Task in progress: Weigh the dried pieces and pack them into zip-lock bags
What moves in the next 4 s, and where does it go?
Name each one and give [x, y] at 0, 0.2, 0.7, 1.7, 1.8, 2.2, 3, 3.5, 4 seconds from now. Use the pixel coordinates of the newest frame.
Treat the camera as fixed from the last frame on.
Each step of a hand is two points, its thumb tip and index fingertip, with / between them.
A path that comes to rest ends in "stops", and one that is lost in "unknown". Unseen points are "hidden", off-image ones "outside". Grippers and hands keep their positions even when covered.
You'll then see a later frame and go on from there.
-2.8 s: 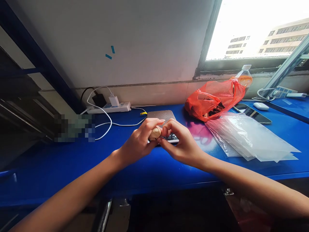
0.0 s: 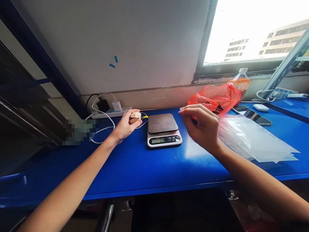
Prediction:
pale dried piece: [135, 117] [144, 120] [154, 117] [162, 118] stops
left hand: [144, 121]/[141, 112] [146, 124]/[149, 114] [152, 120]/[157, 113] [142, 120]/[138, 110] [142, 120]/[138, 110] [145, 121]/[142, 112] [139, 121]/[136, 114] [141, 122]/[139, 115] [144, 124]/[141, 117]
right hand: [186, 116]/[179, 116] [186, 117]/[178, 117] [186, 116]/[176, 118] [194, 108]/[184, 107] [193, 109]/[183, 109] [188, 112]/[179, 112] [185, 115]/[176, 115] [182, 119]/[172, 120] [180, 120]/[170, 120]

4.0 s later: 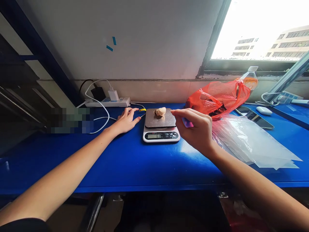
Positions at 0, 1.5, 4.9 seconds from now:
left hand: [140, 117]/[138, 110] [140, 117]/[138, 110] [135, 120]/[136, 116]
right hand: [180, 115]/[169, 115] [182, 118]/[174, 124] [225, 80]/[225, 81]

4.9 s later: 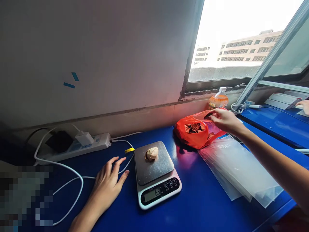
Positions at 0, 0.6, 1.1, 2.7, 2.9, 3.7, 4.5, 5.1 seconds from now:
dark dried peel piece: hidden [164, 161] [165, 163] [221, 126] [216, 125] hidden hidden hidden
dark curled dried peel piece: hidden hidden hidden hidden hidden hidden [216, 137] [163, 168]
right hand: [213, 113]/[212, 113] [169, 165]/[166, 165] [187, 154]/[183, 146] [231, 124]/[227, 122] [221, 125]/[218, 122] [199, 136]/[197, 133] [220, 140]/[216, 141] [169, 170]/[163, 170]

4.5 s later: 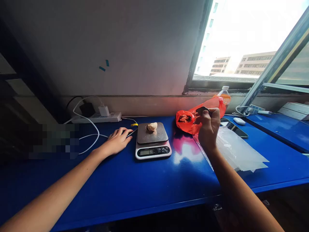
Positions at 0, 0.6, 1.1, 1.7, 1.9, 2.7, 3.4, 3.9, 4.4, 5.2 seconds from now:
dark curled dried peel piece: [201, 112] [157, 139] [156, 135] [156, 135] [156, 135] [156, 135] [156, 130] [208, 108] hidden hidden
right hand: [203, 112]/[202, 115] [162, 140]/[157, 139] [162, 139]/[159, 140] [185, 120]/[182, 119] [194, 118]/[192, 112] [165, 135]/[160, 133] [162, 133]/[157, 135] [212, 113]/[209, 110] [180, 123]/[180, 120] [180, 123]/[179, 120]

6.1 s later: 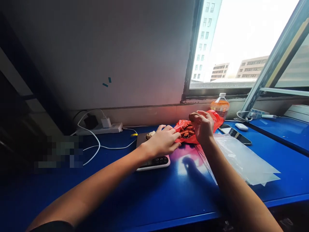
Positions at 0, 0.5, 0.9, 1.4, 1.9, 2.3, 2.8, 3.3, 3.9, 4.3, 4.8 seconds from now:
brown dried peel piece: [194, 117] [159, 139] [159, 148] [160, 147] [156, 147] [158, 145] [155, 147] stops
clear zip-lock bag: hidden hidden hidden hidden hidden hidden hidden hidden hidden [252, 135] [115, 157]
red plastic bag of dried pieces: [197, 128] [197, 128] [197, 128] [197, 128] [197, 128] [197, 128] [197, 128] [198, 131] [193, 135] stops
left hand: [180, 145]/[178, 142] [123, 136]/[127, 137] [131, 144]/[134, 144] [133, 146]/[136, 146] [134, 146]/[136, 147] [133, 147]/[135, 146] [134, 147]/[136, 146] [134, 147]/[136, 146] [135, 146]/[138, 144] [129, 142]/[134, 140] [117, 137]/[125, 129]
right hand: [194, 118]/[196, 115] [159, 138]/[158, 136] [157, 147]/[156, 144] [159, 144]/[162, 145] [156, 142]/[158, 144] [159, 140]/[159, 142] [171, 130]/[172, 134] [179, 138]/[174, 136] [239, 160]/[242, 151] [264, 142]/[263, 132] [126, 162]/[118, 167]

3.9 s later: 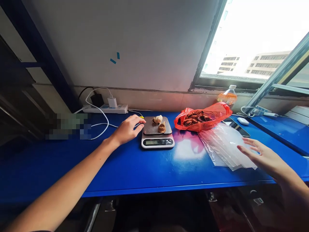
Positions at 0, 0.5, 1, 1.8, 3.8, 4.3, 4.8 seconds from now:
clear zip-lock bag: hidden [258, 124] [129, 130] [135, 171] [153, 176] [151, 170] [145, 154]
left hand: [144, 124]/[146, 124] [140, 120]/[143, 119] [131, 112]/[137, 107] [152, 131]/[149, 130] [150, 145]/[158, 148] [150, 143]/[158, 142] [143, 127]/[149, 128]
right hand: [238, 146]/[242, 139] [269, 130]/[269, 122] [140, 134]/[133, 138] [152, 131]/[151, 122] unknown

